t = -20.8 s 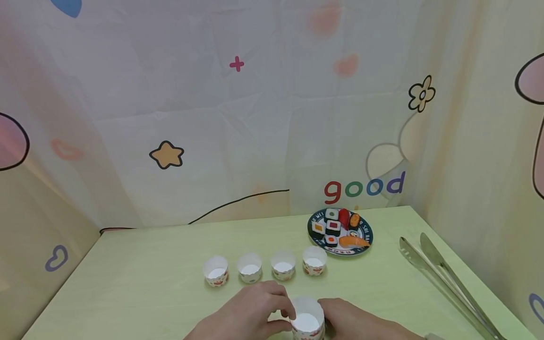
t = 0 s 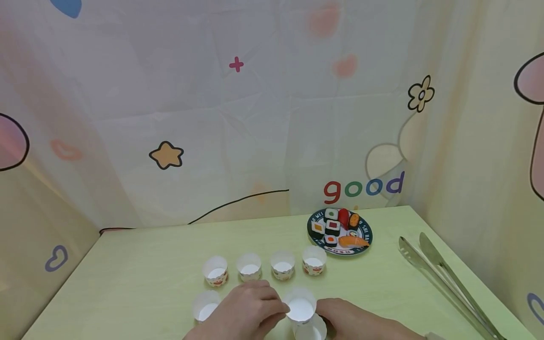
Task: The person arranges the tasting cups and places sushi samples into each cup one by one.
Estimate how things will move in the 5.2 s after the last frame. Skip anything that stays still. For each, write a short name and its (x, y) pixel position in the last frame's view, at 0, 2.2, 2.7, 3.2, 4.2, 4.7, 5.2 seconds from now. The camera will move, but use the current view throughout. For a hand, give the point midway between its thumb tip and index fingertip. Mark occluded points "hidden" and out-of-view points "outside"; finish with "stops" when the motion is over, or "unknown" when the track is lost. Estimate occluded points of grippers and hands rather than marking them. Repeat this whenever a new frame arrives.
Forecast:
white patterned paper cup: (300, 306) (290, 304) stops
white patterned paper cup: hidden (311, 328) (312, 327) (314, 326) (325, 305) (325, 296) (325, 297)
left hand: (289, 305) (280, 302) (280, 303) (280, 303) (273, 297) (266, 287) (249, 267)

